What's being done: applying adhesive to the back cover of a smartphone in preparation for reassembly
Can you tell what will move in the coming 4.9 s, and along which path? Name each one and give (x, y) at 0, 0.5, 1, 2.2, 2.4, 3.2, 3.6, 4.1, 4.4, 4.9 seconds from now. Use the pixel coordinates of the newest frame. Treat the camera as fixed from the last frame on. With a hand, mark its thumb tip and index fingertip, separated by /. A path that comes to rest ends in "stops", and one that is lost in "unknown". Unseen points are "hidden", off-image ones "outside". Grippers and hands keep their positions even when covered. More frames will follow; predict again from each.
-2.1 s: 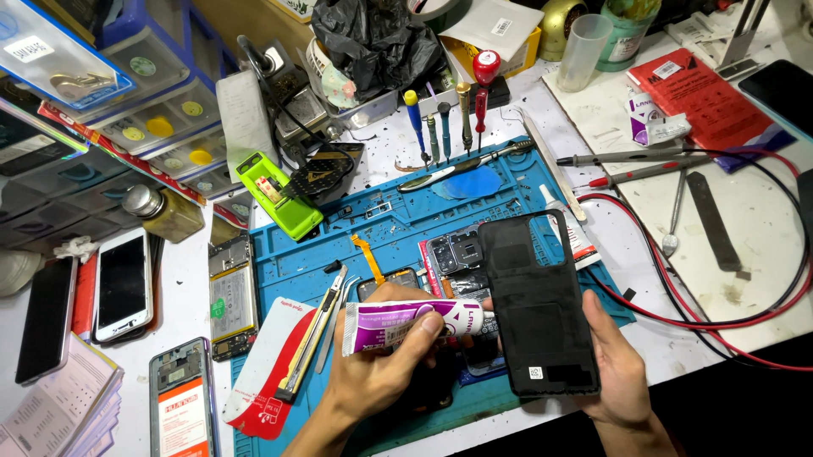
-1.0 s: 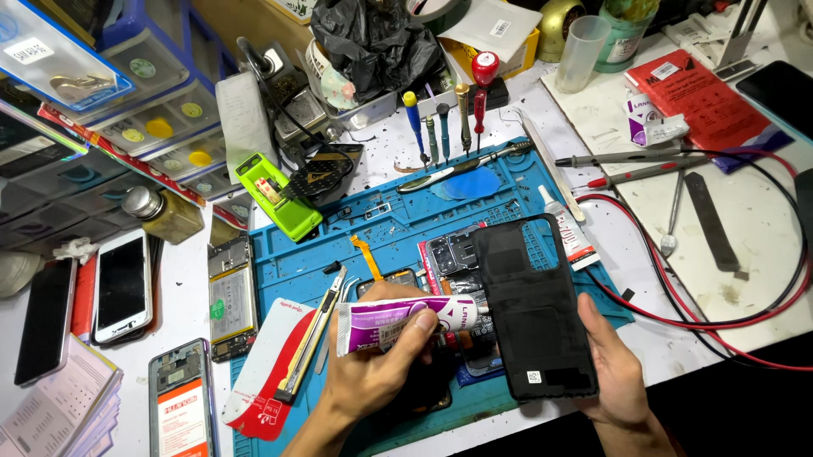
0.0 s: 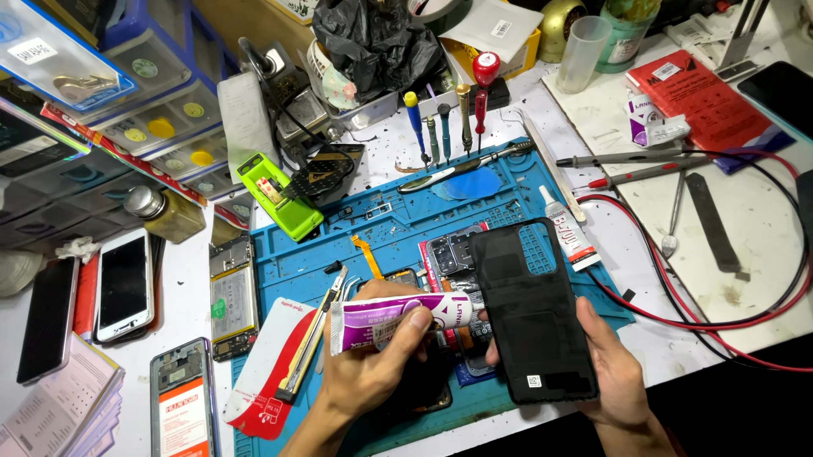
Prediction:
purple and white glue tube: (403, 321) (402, 321) (400, 318) (389, 315) (385, 314) (321, 276) (321, 263) (319, 265) (335, 254) (368, 288)
black phone back cover: (533, 311) (534, 313) (532, 311) (528, 310) (527, 311) (475, 271) (477, 251) (475, 234) (487, 255) (500, 257)
left hand: (426, 315)/(426, 300) (423, 315)/(424, 302) (422, 312)/(422, 304) (409, 308)/(411, 295) (406, 308)/(405, 295) (326, 271)/(336, 263) (326, 258)/(332, 250) (322, 262)/(342, 252) (346, 246)/(354, 235) (382, 279)/(385, 266)
right hand: (584, 297)/(492, 311) (584, 297)/(492, 313) (583, 300)/(493, 318) (576, 310)/(502, 289) (572, 312)/(497, 293) (520, 253)/(438, 273) (504, 216)/(436, 258) (501, 198)/(434, 232) (512, 222)/(449, 238) (536, 229)/(462, 263)

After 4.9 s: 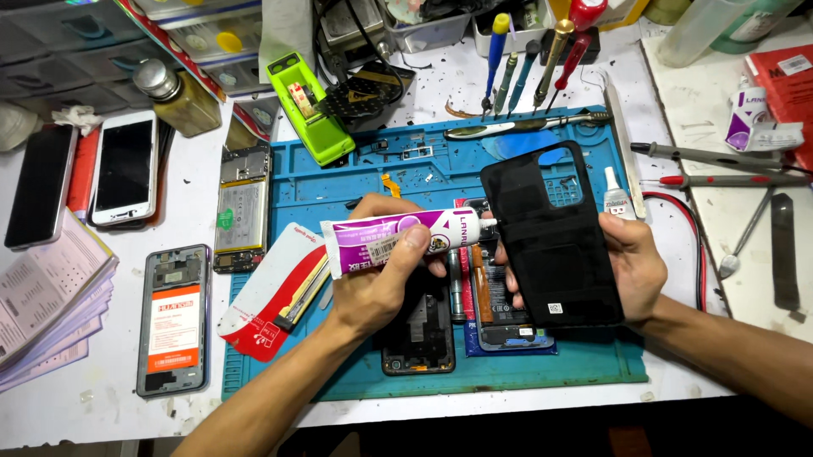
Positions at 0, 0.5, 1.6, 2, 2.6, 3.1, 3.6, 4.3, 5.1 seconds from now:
purple and white glue tube: (403, 237) (401, 234) (399, 234) (397, 234) (392, 230) (393, 232) (389, 230) stops
left hand: (422, 231)/(426, 216) (422, 227)/(419, 221) (420, 226)/(413, 219) (417, 225)/(412, 216) (413, 221)/(405, 211) (416, 224)/(408, 213) (411, 221)/(404, 210) stops

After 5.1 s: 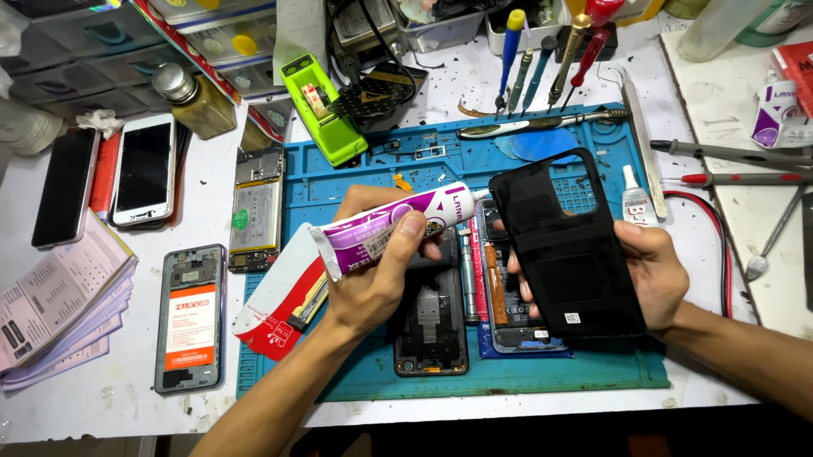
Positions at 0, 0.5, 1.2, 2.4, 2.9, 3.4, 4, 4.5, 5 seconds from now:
black phone back cover: (567, 245) (567, 247) (565, 249) (565, 253) (563, 256) (561, 258) (562, 262) stops
right hand: (614, 222)/(513, 231) (614, 224)/(516, 236) (612, 226)/(517, 240) (614, 231)/(518, 242) (608, 231)/(512, 255) (600, 232)/(510, 254) (598, 235)/(507, 262) (594, 237)/(510, 258) (592, 240)/(509, 260)

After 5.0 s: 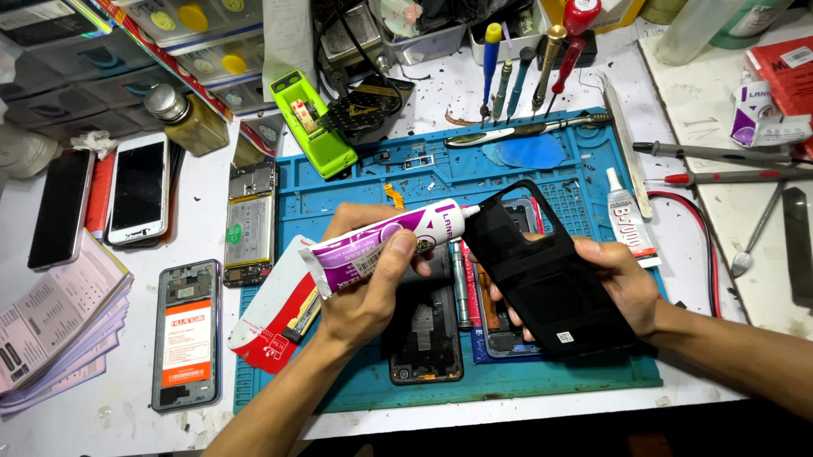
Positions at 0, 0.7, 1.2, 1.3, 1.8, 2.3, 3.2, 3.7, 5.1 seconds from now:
black phone back cover: (549, 270) (549, 276) (549, 279) (549, 279) (550, 280) (549, 282) (547, 286) stops
right hand: (576, 243)/(498, 266) (587, 247)/(499, 249) (586, 252)/(496, 250) (586, 253)/(496, 251) (588, 256)/(496, 251) (581, 260)/(493, 252) (574, 261)/(488, 258) (581, 260)/(490, 259) (574, 267)/(488, 281)

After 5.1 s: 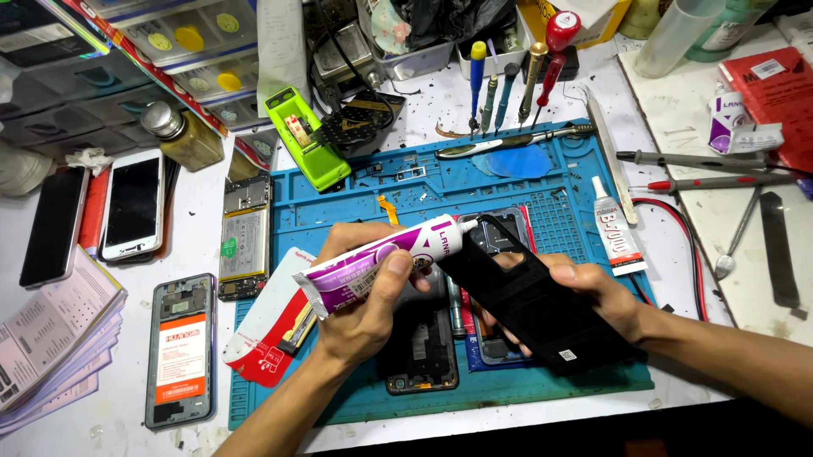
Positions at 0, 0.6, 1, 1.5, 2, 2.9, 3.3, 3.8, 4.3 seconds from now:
purple and white glue tube: (382, 264) (385, 268) (386, 267) (388, 268) (382, 268) (397, 277) (406, 286) (416, 292) (423, 298)
left hand: (403, 255)/(403, 233) (407, 259)/(406, 237) (407, 259)/(404, 238) (410, 263)/(407, 239) (401, 262)/(392, 243) (424, 268)/(430, 248) (429, 281)/(414, 253) (438, 289)/(424, 262) (444, 294)/(430, 267)
right hand: (559, 271)/(477, 287) (562, 275)/(481, 289) (558, 280)/(482, 278) (558, 279)/(484, 269) (554, 271)/(483, 277) (550, 273)/(486, 289) (553, 272)/(488, 281) (551, 272)/(488, 292) (552, 270)/(478, 285)

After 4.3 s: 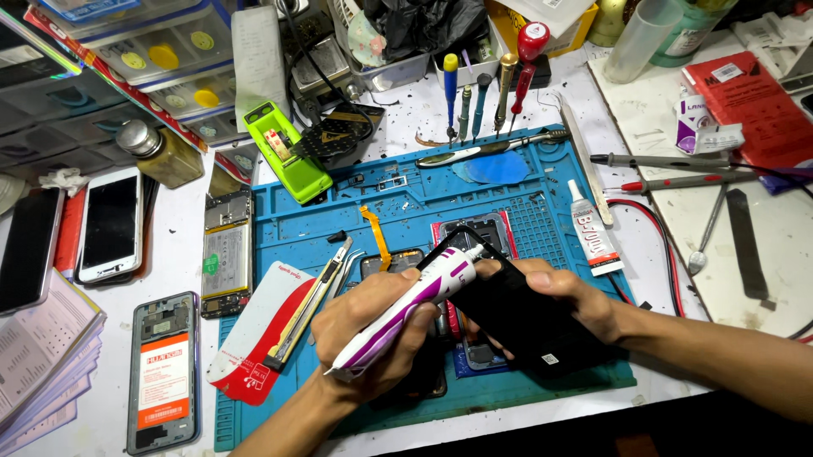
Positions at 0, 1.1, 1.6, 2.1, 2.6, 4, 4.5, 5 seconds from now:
purple and white glue tube: (404, 312) (424, 324) (424, 328) (434, 339) (442, 344) (453, 353) stops
black phone back cover: (518, 302) (512, 299) (509, 302) (507, 302) (502, 300) (496, 301) stops
left hand: (425, 307)/(410, 281) (443, 321)/(426, 296) (444, 326)/(429, 298) (455, 334)/(440, 307) (465, 338)/(447, 312) (474, 350)/(460, 327) (475, 356)/(465, 329) (479, 355)/(468, 326)
right hand: (530, 278)/(461, 295) (530, 280)/(476, 307) (531, 283)/(473, 311) (526, 280)/(467, 282) (524, 276)/(466, 286) (523, 269)/(475, 273) (522, 272)/(473, 271) (520, 265)/(475, 275)

